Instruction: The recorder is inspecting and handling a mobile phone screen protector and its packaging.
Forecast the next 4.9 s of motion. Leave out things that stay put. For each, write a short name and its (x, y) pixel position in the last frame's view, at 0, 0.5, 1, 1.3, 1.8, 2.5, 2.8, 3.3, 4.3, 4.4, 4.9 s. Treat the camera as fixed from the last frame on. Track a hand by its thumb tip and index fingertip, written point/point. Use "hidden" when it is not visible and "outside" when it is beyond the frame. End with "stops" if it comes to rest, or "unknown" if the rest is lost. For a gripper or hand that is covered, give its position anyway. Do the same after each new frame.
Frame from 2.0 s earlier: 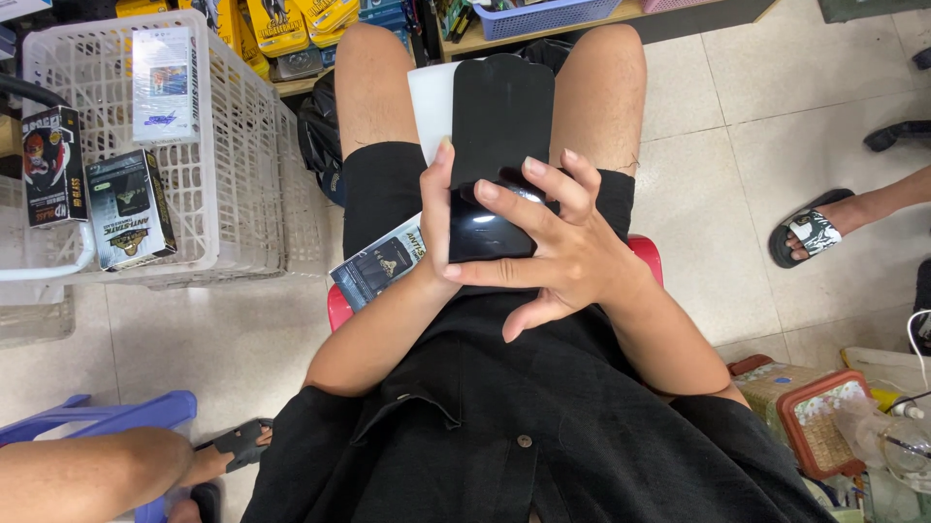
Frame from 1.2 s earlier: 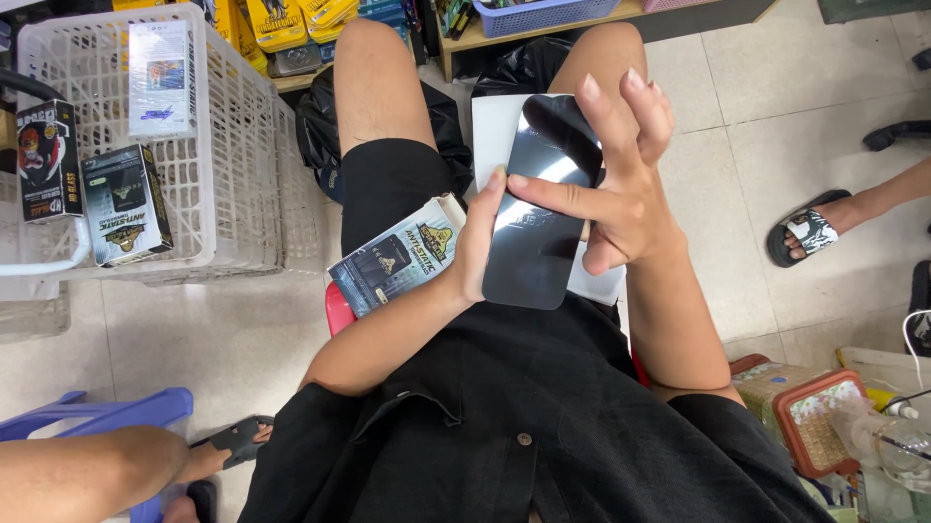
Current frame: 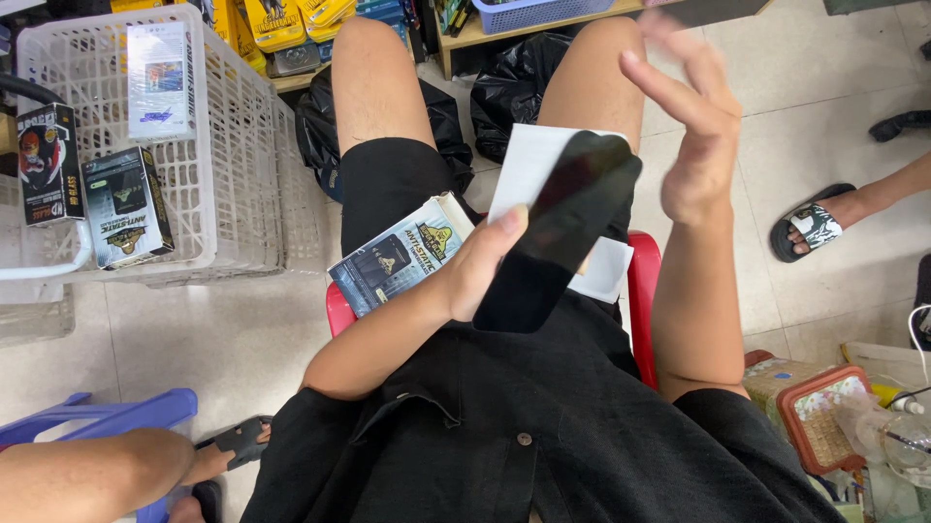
black glass screen protector: (557, 232) (563, 210) (767, 210) (767, 195) (695, 177) (580, 181) hidden hidden hidden hidden hidden
white protector sleeve: (527, 174) (542, 193) (550, 210) (547, 207) (549, 206) (529, 200) (535, 192) (520, 193) (501, 251) hidden hidden
anti-static screen protector box: (402, 256) (402, 256) (402, 256) (402, 256) (402, 256) (402, 256) (402, 256) (440, 241) (457, 245) (464, 244) (434, 242)
white protector sleeve: (601, 270) (601, 270) (601, 270) (601, 270) (601, 270) (601, 270) (601, 270) (601, 270) (601, 270) (601, 270) (580, 234)
left hand: (520, 207)/(575, 246) (546, 207)/(564, 177) (531, 207)/(544, 188) (531, 207)/(536, 182) (543, 212)/(541, 185) (539, 197)/(533, 176) (534, 205)/(529, 168) (464, 276)/(445, 198) (495, 284)/(473, 200) (495, 284)/(476, 194) (461, 282)/(436, 176)
right hand: (710, 138)/(617, 59) (609, 190)/(619, 167) (930, 218)/(893, 210) (860, 185)/outside (778, 174)/(852, 151) (588, 206)/(591, 181) (555, 202)/(557, 161) (553, 202)/(572, 183) (553, 282)/(579, 196) (572, 273)/(593, 198) (610, 252)/(626, 209)

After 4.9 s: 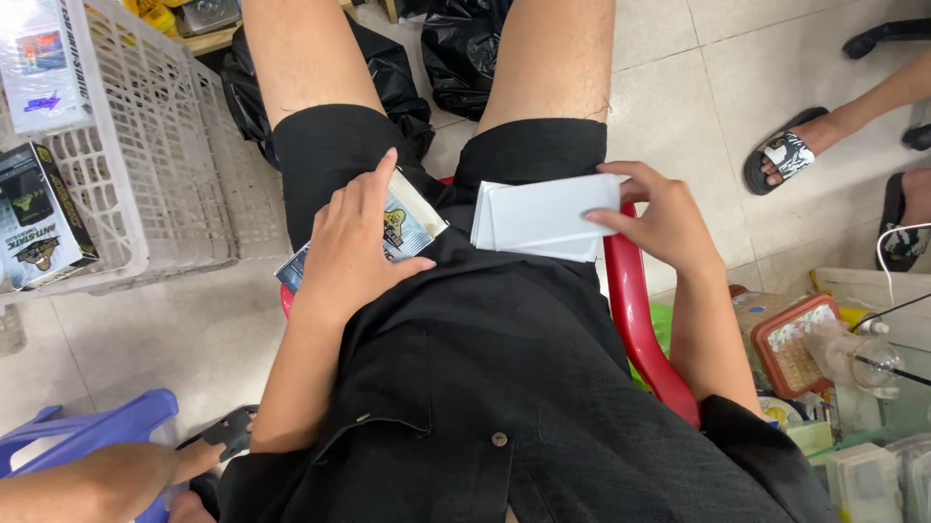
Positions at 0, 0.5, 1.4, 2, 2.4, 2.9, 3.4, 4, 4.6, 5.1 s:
anti-static screen protector box: (390, 232) (340, 272) stops
white protector sleeve: (553, 211) (565, 261) (528, 247) (538, 251) (543, 251) (546, 241) (535, 211) (496, 162) (421, 97) (404, 99)
black glass screen protector: hidden hidden hidden (580, 228) (597, 224) (617, 218) (633, 280) (539, 197) (497, 142) (478, 133)
left hand: (428, 267)/(385, 152) (560, 325)/(613, 208) (543, 296)/(578, 210) (547, 295)/(579, 217) (554, 300)/(587, 221) (548, 294)/(581, 224) (513, 268)/(578, 197) (472, 219)/(574, 204) (419, 137)/(518, 132) (397, 141)/(488, 123)
right hand: (588, 219)/(604, 169) (613, 246)/(664, 216) (561, 213)/(593, 190) (591, 222)/(607, 225) (583, 239)/(606, 209) (653, 194)/(681, 179) (746, 222)/(720, 209) (645, 149)/(625, 49) (501, 343)/(453, 282) (500, 339)/(445, 274)

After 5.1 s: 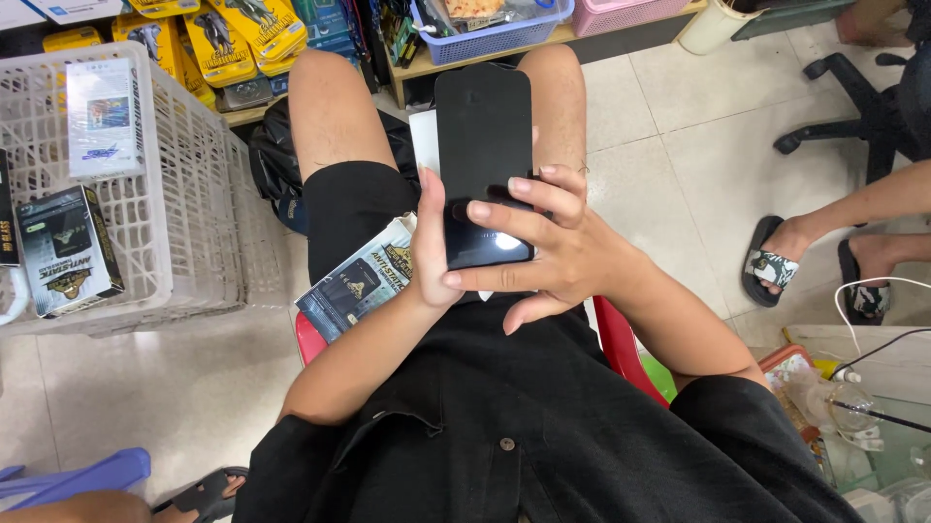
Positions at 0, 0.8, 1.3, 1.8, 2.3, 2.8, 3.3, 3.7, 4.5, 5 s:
white protector sleeve: (425, 144) (444, 147) (474, 164) (501, 175) (439, 148) (470, 159) (519, 191) (528, 225) stops
black glass screen protector: (484, 167) (501, 173) (522, 194) (549, 212) (498, 164) (524, 188) (570, 227) (599, 226) (693, 191) (654, 178)
left hand: (418, 175)/(490, 164) (438, 179)/(507, 169) (461, 185)/(556, 194) (495, 203)/(576, 239) (435, 176)/(515, 172) (463, 183)/(552, 201) (523, 232)/(558, 249) (522, 217)/(529, 198) (523, 232)/(524, 199) (525, 219)/(524, 207)
right hand: (505, 336)/(457, 278) (567, 297)/(472, 205) (587, 233)/(497, 139) (734, 100)/(648, 22) (531, 367)/(462, 274) (600, 237)/(495, 176) (602, 206)/(602, 120) (618, 214)/(629, 178) (757, 183)/(851, 152) (696, 176)/(783, 150)

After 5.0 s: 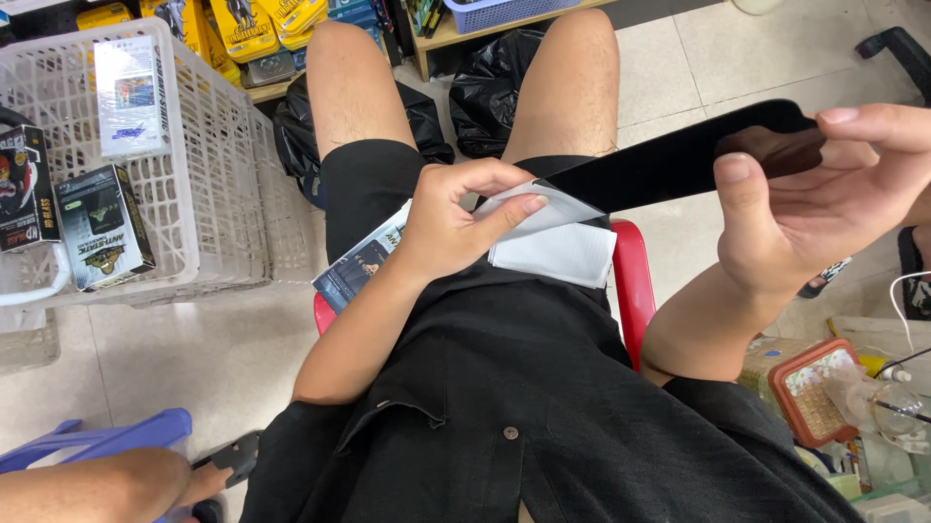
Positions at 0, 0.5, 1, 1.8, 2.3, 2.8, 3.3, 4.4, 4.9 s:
anti-static screen protector box: (361, 264) (361, 264) (361, 264) (418, 219) (419, 226) (391, 238) (359, 245) stops
black glass screen protector: (681, 160) (569, 159) hidden hidden hidden hidden hidden hidden hidden
white protector sleeve: (556, 256) (556, 256) (556, 256) (556, 256) (556, 256) (563, 229) (599, 212) (508, 209) (445, 140)
left hand: (538, 203)/(537, 191) (524, 187)/(523, 174) (472, 229)/(453, 175) (457, 244)/(391, 178) (461, 256)/(414, 175) (458, 266)/(419, 168) (443, 221)/(418, 157) (561, 243)/(586, 190) (505, 174)/(534, 138)
right hand: (729, 158)/(834, 129) (591, 181)/(620, 133) (553, 191)/(553, 151) (604, 209)/(654, 175) (562, 246)/(561, 157) (600, 221)/(615, 188) (657, 182)/(681, 157) (619, 193)/(649, 167) (686, 200)/(689, 181)

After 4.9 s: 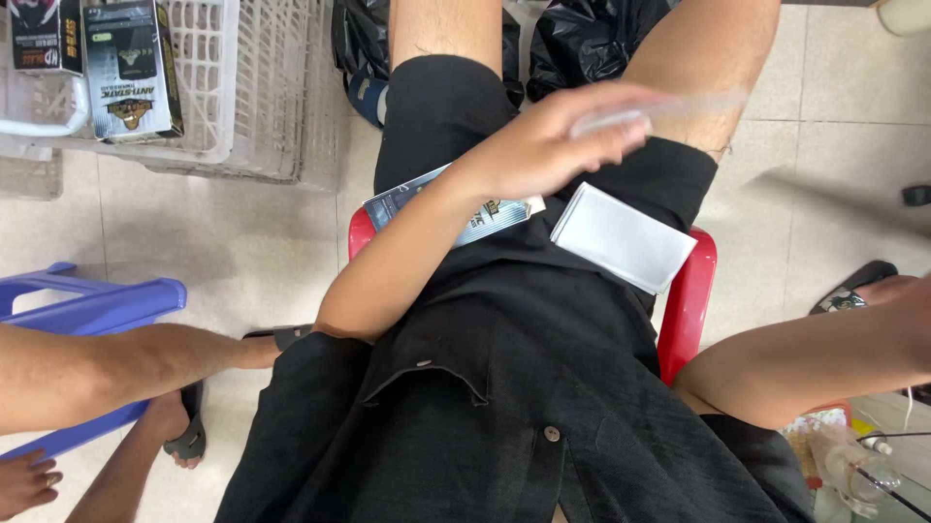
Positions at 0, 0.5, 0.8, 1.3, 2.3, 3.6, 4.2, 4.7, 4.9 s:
white protector sleeve: (662, 110) (690, 219) (673, 148) (584, 41) (525, 26) (526, 14) (541, 3) (554, 13) (532, 27)
black glass screen protector: (844, 208) (768, 219) (717, 174) (638, 115) (598, 95) (587, 95) (598, 97) (609, 106) (603, 105)
left hand: (645, 158)/(680, 120) (667, 256)/(722, 211) (638, 209)/(715, 203) (560, 76)/(690, 113) (517, 43)/(663, 44) (508, 48)/(651, 74) (514, 50)/(662, 61) (523, 73)/(656, 56) (516, 75)/(633, 36)
right hand: (847, 251)/(851, 226) (811, 215)/(829, 187) (737, 246)/(869, 123) (627, 339)/(610, 245) (488, 360)/(447, 289) (458, 359)/(401, 292) (537, 327)/(516, 257) (587, 370)/(541, 265) (595, 365)/(543, 248)

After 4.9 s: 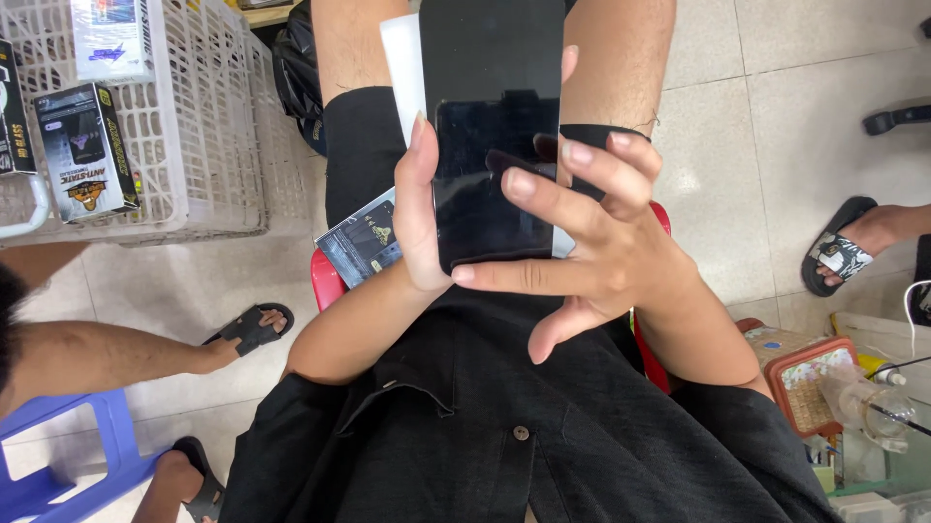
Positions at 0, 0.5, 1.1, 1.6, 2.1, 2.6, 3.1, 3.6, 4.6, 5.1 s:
anti-static screen protector box: (361, 241) (361, 241) (361, 241) (361, 241) (361, 241) (361, 241) (361, 241) (361, 241) (361, 241) (435, 212)
white protector sleeve: (403, 73) (463, 101) (593, 150) (613, 64) (614, 146) (621, 192) (610, 183) (594, 177) (586, 174) (599, 186)
black glass screen protector: (495, 128) (541, 156) (633, 221) (667, 141) (673, 196) (682, 208) (831, 198) (798, 157) hidden hidden
left hand: (408, 114)/(517, 54) (468, 141)/(569, 159) (593, 187)/(654, 225) (603, 109)/(662, 140) (626, 184)/(668, 189) (639, 205)/(644, 164) (601, 188)/(591, 144) (595, 177)/(592, 130) (574, 155)/(579, 133) (471, 254)/(458, 170)
right hand: (537, 376)/(467, 271) (603, 286)/(514, 170) (769, 157)/(706, 46) (635, 339)/(606, 230) (703, 235)/(714, 126) (677, 221)/(697, 201) outside (880, 174)/outside (599, 198)/(620, 132) (646, 185)/(662, 170)

